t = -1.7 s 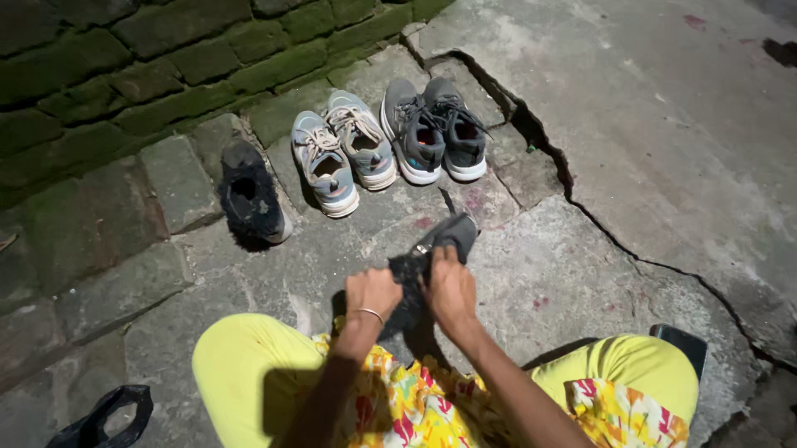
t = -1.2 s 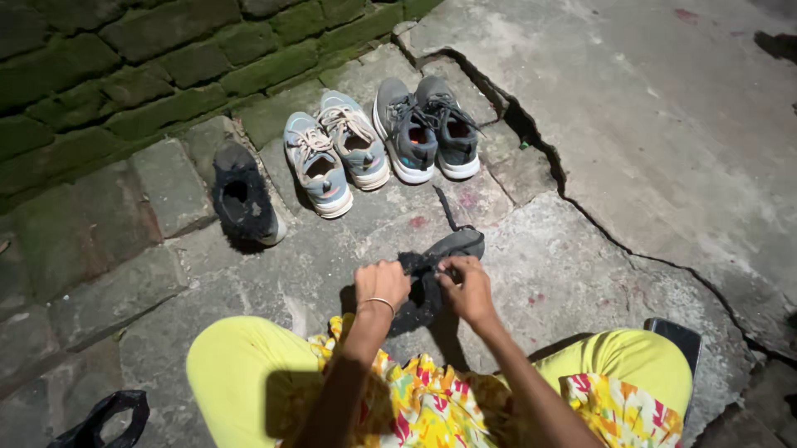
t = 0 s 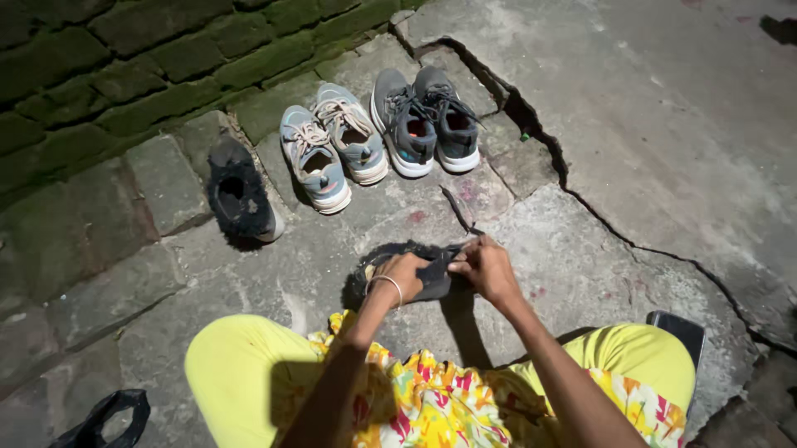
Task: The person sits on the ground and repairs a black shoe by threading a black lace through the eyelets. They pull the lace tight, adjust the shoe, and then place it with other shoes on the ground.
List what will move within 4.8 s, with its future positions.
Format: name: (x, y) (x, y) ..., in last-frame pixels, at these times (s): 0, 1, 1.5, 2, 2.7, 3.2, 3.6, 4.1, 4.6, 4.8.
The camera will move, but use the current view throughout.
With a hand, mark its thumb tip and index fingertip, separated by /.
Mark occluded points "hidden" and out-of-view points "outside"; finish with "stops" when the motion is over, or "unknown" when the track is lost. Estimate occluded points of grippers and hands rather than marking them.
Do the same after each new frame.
black fur-trimmed shoe: (421, 271) (425, 276) (425, 277) (422, 270) (402, 210) (427, 259) (435, 271) stops
black shoelace: (466, 234) (461, 240) (462, 241) (460, 240) (411, 192) (449, 247) (458, 254) (459, 246) (468, 257) (466, 257)
left hand: (413, 279)/(429, 265) (446, 290)/(441, 282) (447, 299)/(438, 284) (440, 275)/(435, 276) (412, 211)/(405, 202) (425, 259)/(430, 243) (441, 281)/(443, 264) (457, 290)/(444, 265) (450, 286)/(444, 265) (448, 290)/(442, 266)
right hand: (452, 265)/(466, 262) (455, 271)/(458, 276) (453, 280)/(454, 278) (447, 267)/(449, 261) (438, 241)/(428, 228) (452, 246)/(449, 241) (459, 275)/(462, 270) (471, 246)/(473, 249) (467, 255)/(463, 256) (463, 263)/(463, 255)

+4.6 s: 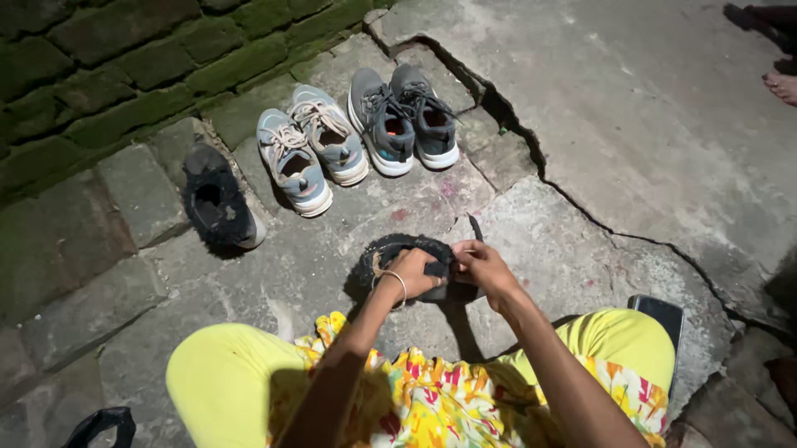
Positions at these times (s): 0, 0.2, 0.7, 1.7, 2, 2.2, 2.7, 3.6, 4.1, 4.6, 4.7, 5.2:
black fur-trimmed shoe: (423, 268) (424, 268) (430, 272) (427, 275) (428, 269) (423, 271) (391, 270) (385, 265) (391, 267) stops
black shoelace: (456, 253) (454, 252) (465, 254) (460, 253) (452, 252) (449, 252) (433, 246) (445, 225) (433, 232) (398, 304) (391, 319) (405, 300)
left hand: (439, 282)/(433, 261) (438, 286)/(431, 263) (428, 270)/(425, 275) (434, 272)/(419, 273) (430, 260)/(416, 269) (431, 265)/(412, 275) (384, 256)/(366, 257) (396, 256)/(397, 259) (398, 254)/(390, 260) (403, 253)/(393, 261) (407, 269)/(390, 265) (397, 246)/(382, 263)
right hand: (455, 250)/(451, 252) (451, 259)/(451, 251) (527, 227)/(517, 219) (451, 268)/(460, 272) (450, 263)/(444, 266) (441, 256)/(435, 269) (450, 227)/(445, 243) (421, 253)/(402, 234) (427, 285)/(445, 265) (413, 370)/(420, 361) (412, 309)/(414, 304) (413, 256)/(419, 250)

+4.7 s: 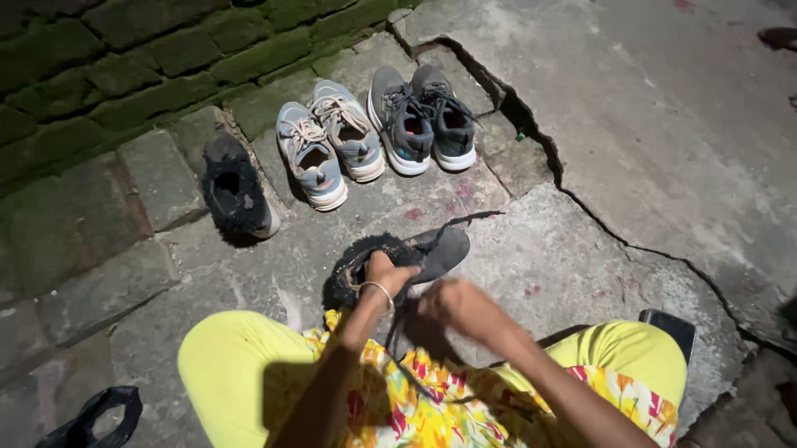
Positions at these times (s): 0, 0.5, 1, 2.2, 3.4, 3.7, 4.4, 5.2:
black shoelace: (402, 317) (416, 299) (418, 303) (419, 293) (417, 297) (425, 294) (470, 230) (463, 228)
left hand: (419, 269)/(402, 264) (411, 246)/(394, 262) stops
right hand: (424, 308)/(426, 304) (427, 256)/(433, 251) (429, 259)/(430, 250) (484, 222)/(458, 240) (440, 251)/(440, 247) (445, 247)/(444, 250) (475, 203)/(473, 194) (454, 240)/(451, 248)

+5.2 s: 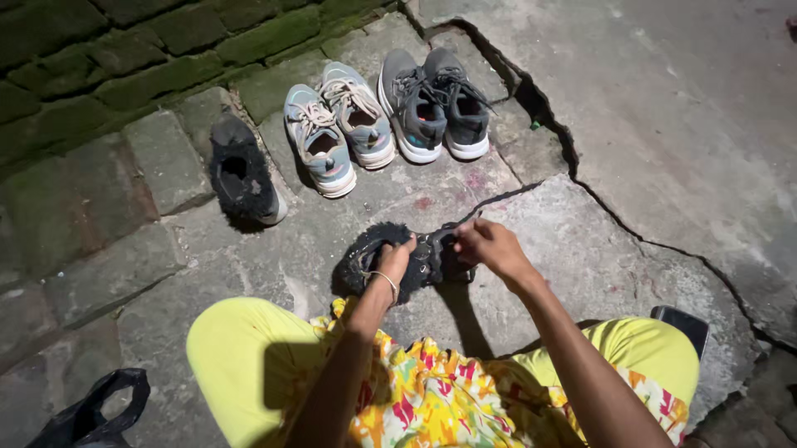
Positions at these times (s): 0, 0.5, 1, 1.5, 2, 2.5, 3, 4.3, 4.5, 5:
black fur-trimmed shoe: (408, 258) (409, 258) (407, 259) (409, 255) (406, 258) (410, 258) (403, 253) (405, 240) stops
black shoelace: (473, 220) (452, 225) (445, 231) (439, 243) (593, 180) (565, 226) (493, 276) (475, 241) (496, 274) (489, 267)
left hand: (414, 237)/(402, 244) (419, 261)/(413, 257) (419, 237)/(404, 250) (404, 220)/(389, 242) (399, 220)/(386, 245) (420, 248)/(405, 248) (426, 241)/(406, 238) (338, 209)/(347, 202) (414, 249)/(423, 238) (422, 256)/(393, 250)
right hand: (464, 233)/(460, 241) (450, 211)/(440, 231) (443, 244)/(447, 244) (465, 235)/(467, 260) (766, 132)/(743, 157) (597, 186)/(579, 182) (488, 274)/(484, 273) (532, 249)/(534, 241) (484, 246)/(478, 231) (469, 250)/(461, 249)

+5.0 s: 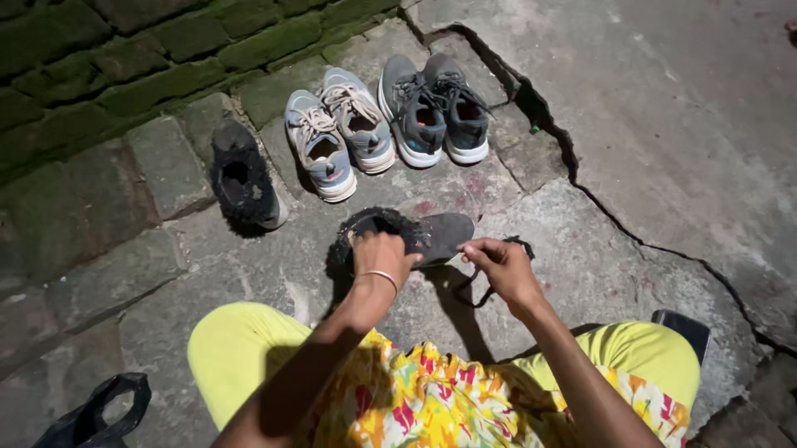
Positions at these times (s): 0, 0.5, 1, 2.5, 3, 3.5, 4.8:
black fur-trimmed shoe: (405, 241) (409, 258) (411, 269) stops
black shoelace: (488, 269) (491, 268) (505, 265) stops
left hand: (421, 258)/(392, 252) (416, 288)/(412, 281) (438, 303)/(420, 298) (436, 278)/(429, 269) (435, 279)/(430, 268) (430, 271)/(428, 264) (435, 271)/(433, 268)
right hand: (468, 252)/(460, 251) (474, 250)/(470, 250) (432, 251)/(432, 247) (453, 276)/(452, 277) (446, 277)/(447, 277) (450, 280)/(450, 270) (444, 273)/(442, 260)

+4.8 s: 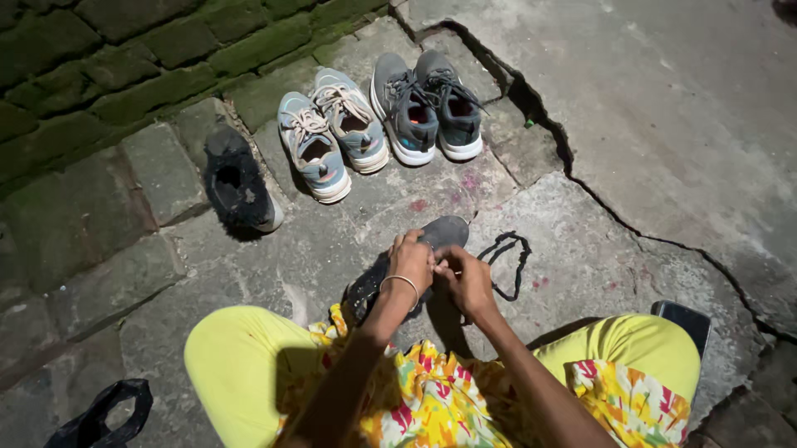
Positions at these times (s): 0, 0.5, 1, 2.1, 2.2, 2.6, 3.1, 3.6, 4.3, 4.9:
black fur-trimmed shoe: (407, 265) (407, 266) (406, 268) (399, 256) stops
black shoelace: (504, 259) (504, 259) (489, 258) (456, 247) (456, 246) (490, 220) (540, 209) (468, 231) (437, 233) (450, 234)
left hand: (431, 267)/(429, 263) (432, 263)/(429, 246) (431, 259)/(430, 249) (372, 252)/(383, 258) (374, 266)/(386, 271) (359, 260)/(361, 254) (327, 251)/(350, 225) (393, 233)/(398, 224) stops
right hand: (440, 268)/(438, 256) (437, 263)/(439, 253) (466, 185)/(461, 189) (461, 226)/(451, 240) (473, 210)/(459, 221) (580, 159)/(565, 159) (710, 94)/(713, 75) (464, 202)/(462, 196) (424, 231)/(424, 229) (412, 237)/(414, 230)

